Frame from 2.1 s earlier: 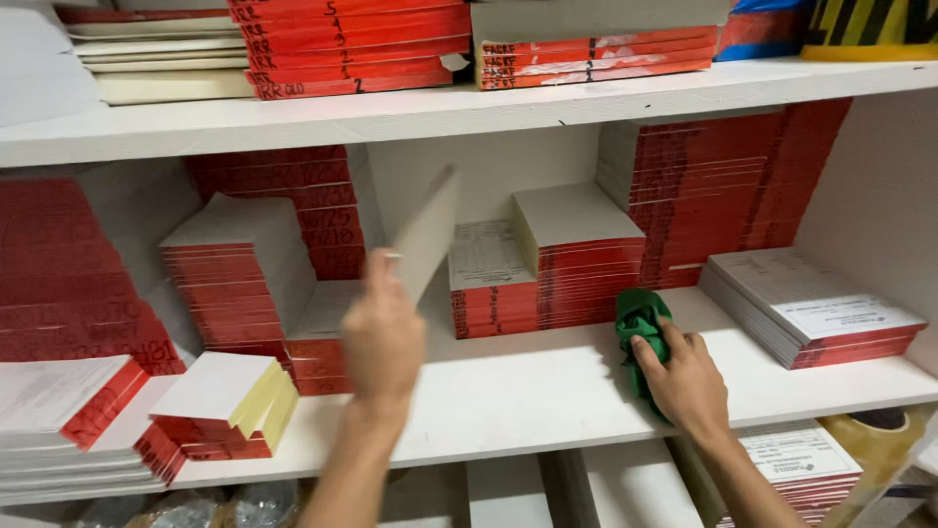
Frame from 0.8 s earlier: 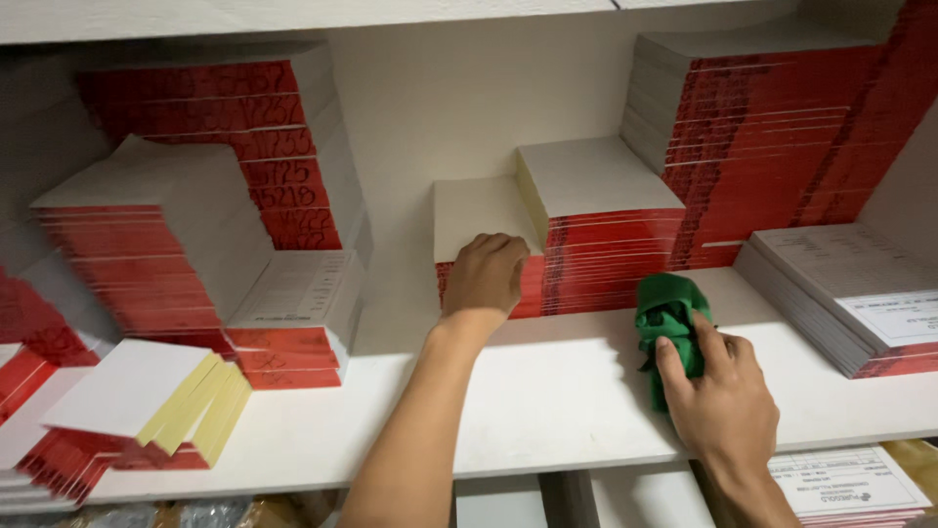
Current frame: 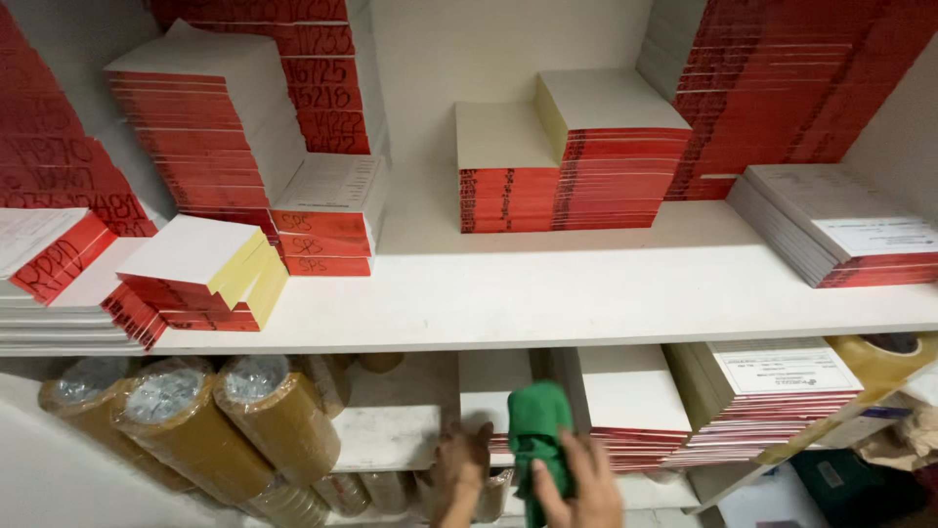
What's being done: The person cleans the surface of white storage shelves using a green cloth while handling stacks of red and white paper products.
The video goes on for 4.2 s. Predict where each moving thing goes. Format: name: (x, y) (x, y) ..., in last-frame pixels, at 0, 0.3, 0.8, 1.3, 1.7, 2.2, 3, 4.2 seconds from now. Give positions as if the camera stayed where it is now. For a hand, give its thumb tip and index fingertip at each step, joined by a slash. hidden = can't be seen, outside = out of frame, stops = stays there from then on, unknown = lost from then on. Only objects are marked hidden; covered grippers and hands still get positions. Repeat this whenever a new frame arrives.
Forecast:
green cloth: (539, 437) (528, 452) (523, 464) (588, 470) (708, 332) (622, 254) (525, 270) (613, 245)
red-spined paper pad: (491, 390) (493, 396) (492, 401) (533, 474) (618, 320) (578, 294) (646, 272) (609, 285)
left hand: (489, 422)/(457, 429) (479, 432)/(466, 445) (472, 439)/(461, 439) (494, 415)/(513, 391) (540, 266)/(546, 249) (542, 319)/(489, 241) (552, 354)/(516, 222) (558, 361)/(513, 231)
right hand: (536, 463)/(559, 429) (524, 466)/(542, 438) (518, 473)/(533, 446) (581, 498)/(618, 469) (697, 357)/(746, 313) (616, 277)/(633, 248) (520, 312)/(534, 272) (613, 278)/(617, 245)

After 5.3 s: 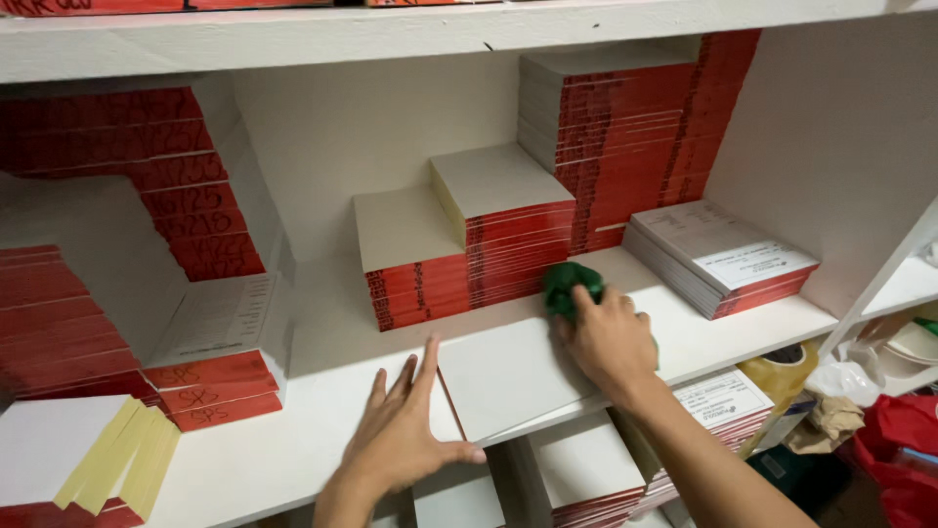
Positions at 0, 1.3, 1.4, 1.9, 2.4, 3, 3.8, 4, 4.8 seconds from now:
green cloth: (573, 292) (695, 309) (673, 295) (527, 315) (516, 309) (508, 310) (550, 294) (493, 336) (448, 361)
red-spined paper pad: (520, 377) (514, 356) (504, 369) (482, 390) (497, 387) (500, 387) (505, 384) (503, 385) (526, 377)
left hand: (486, 459)/(429, 335) (429, 322)/(435, 333) (416, 323)/(431, 344) (401, 368)/(416, 362) (411, 365)/(423, 366) (416, 371)/(424, 365) (416, 371)/(427, 363) (415, 367)/(425, 360) (409, 380)/(432, 368)
right hand: (557, 321)/(580, 298) (681, 324)/(716, 296) (657, 321)/(689, 285) (505, 344)/(529, 301) (501, 336)/(521, 319) (500, 335)/(518, 326) (532, 317)/(552, 285) (488, 376)/(496, 337) (443, 399)/(455, 342)

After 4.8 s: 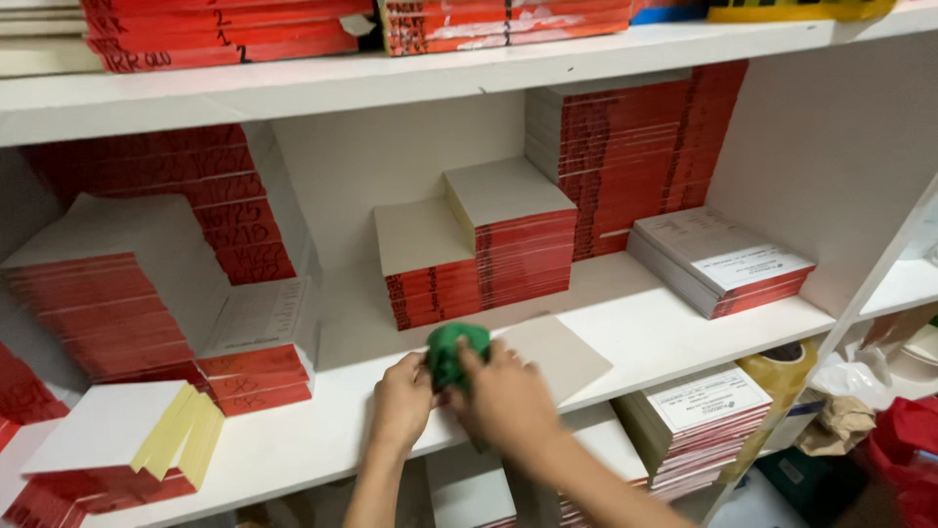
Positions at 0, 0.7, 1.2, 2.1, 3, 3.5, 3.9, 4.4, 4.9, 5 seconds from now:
green cloth: (457, 356) (615, 295) (617, 292) (610, 293) (610, 289) (517, 525) outside (577, 500) (539, 322) (535, 314)
red-spined paper pad: (531, 373) (476, 371) (412, 232) (418, 232) stops
red-spined paper pad: (469, 488) (469, 488) (469, 488) (469, 488) (469, 488) (469, 488) (451, 493) outside (518, 386) (525, 386)
left hand: (422, 374)/(443, 364) (416, 361)/(387, 318) (443, 267)/(438, 261) (432, 268)/(447, 265) (491, 406)/(495, 389) (448, 504)/outside (426, 527)/(416, 524) (460, 498)/(467, 473) (462, 356)/(455, 343) (468, 366)/(448, 335)
right hand: (453, 391)/(464, 339) (603, 315)/(623, 283) (604, 319)/(625, 282) (601, 322)/(620, 285) (602, 318)/(618, 280) outside/(534, 510) outside/(512, 513) outside/(601, 479) (543, 351)/(547, 303) (539, 346)/(542, 307)

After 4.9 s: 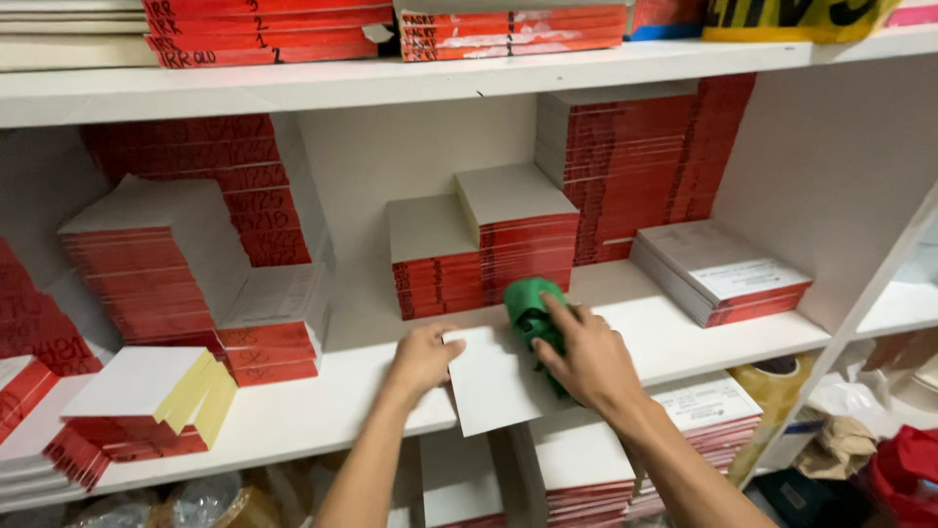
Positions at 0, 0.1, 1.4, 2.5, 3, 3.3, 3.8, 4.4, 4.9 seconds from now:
green cloth: (536, 317) (534, 311) (501, 319) (639, 301) (615, 280) (543, 311) (563, 296) (554, 300) (523, 315)
red-spined paper pad: (513, 375) (520, 375) (517, 356) (547, 357) (531, 363) (515, 370) stops
left hand: (464, 347)/(459, 335) (469, 356)/(452, 327) (475, 409)/(438, 329) (497, 387)/(490, 380) (451, 326)/(446, 358) (444, 355)/(454, 345) stops
right hand: (538, 345)/(546, 300) (537, 341)/(542, 305) (506, 354)/(516, 312) (631, 314)/(660, 287) (606, 306)/(633, 266) (541, 340)/(553, 302) (555, 323)/(571, 300) (544, 320)/(561, 297) (524, 348)/(531, 316)

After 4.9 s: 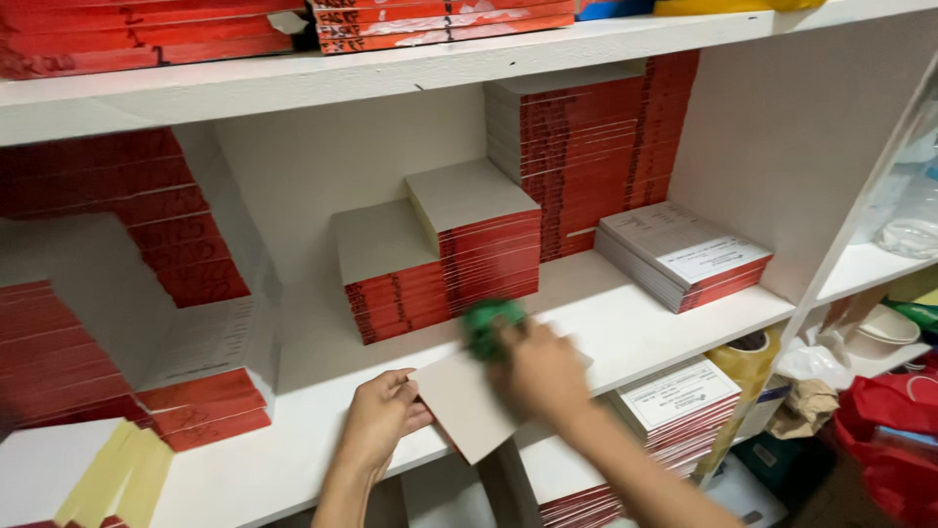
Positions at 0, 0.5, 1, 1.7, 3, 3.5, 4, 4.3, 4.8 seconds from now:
green cloth: (492, 329) (464, 340) (575, 301) (573, 300) (498, 521) outside (562, 491) (541, 349) (501, 325)
red-spined paper pad: (491, 393) (494, 391) (438, 366) (384, 248) (381, 237) stops
red-spined paper pad: (444, 497) (444, 497) (444, 497) (444, 497) (444, 497) (430, 522) (484, 520) (491, 400) (470, 391)
left hand: (413, 383)/(420, 373) (414, 387)/(420, 374) (384, 390)/(359, 351) (431, 294)/(425, 271) (434, 524)/outside outside (423, 492)/(426, 464) (437, 371)/(428, 351) (464, 465)/(408, 350)
right hand: (497, 365)/(500, 329) (470, 377)/(468, 337) (570, 322)/(585, 287) (570, 333)/(583, 293) outside/(517, 521) outside outside/(589, 480) (543, 376)/(553, 327) (502, 360)/(511, 318)

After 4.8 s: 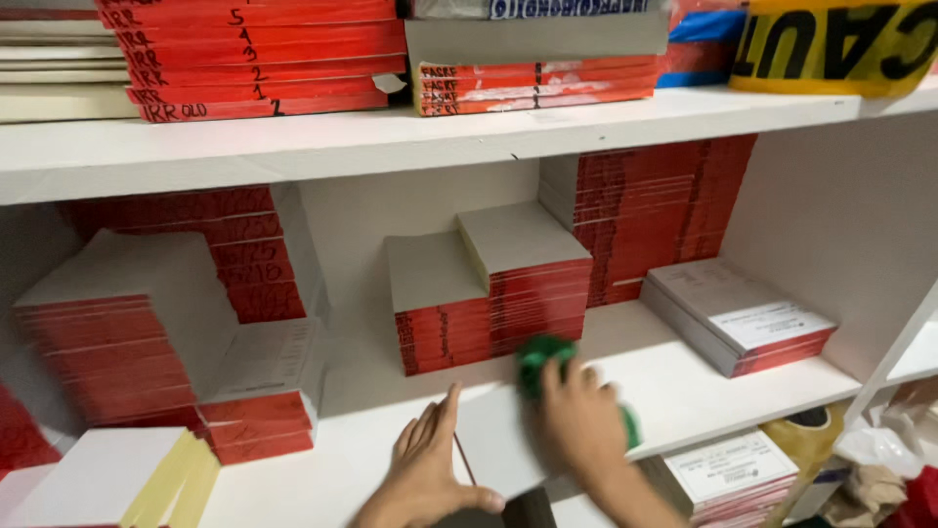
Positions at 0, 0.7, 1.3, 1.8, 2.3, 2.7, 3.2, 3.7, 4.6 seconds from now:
green cloth: (545, 367) (513, 378) (555, 349) (473, 409) (608, 352) (702, 320) (556, 358) (541, 359) (528, 361)
red-spined paper pad: (520, 434) (530, 427) (527, 429) (555, 420) (534, 425) (565, 420) (521, 434) stops
left hand: (503, 508)/(453, 383) (496, 502)/(437, 376) (497, 522)/(453, 381) (499, 517)/(438, 375) (486, 497)/(499, 423) (477, 402)/(466, 420) (450, 413)/(461, 396) (452, 420)/(463, 409) (452, 416)/(462, 414)
right hand: (545, 402)/(557, 361) (512, 417)/(522, 375) (548, 376)/(563, 352) (467, 452)/(484, 418) (599, 379)/(626, 357) (683, 335)/(724, 320) (552, 391)/(560, 335) (535, 387)/(542, 349) (525, 389)/(535, 353)

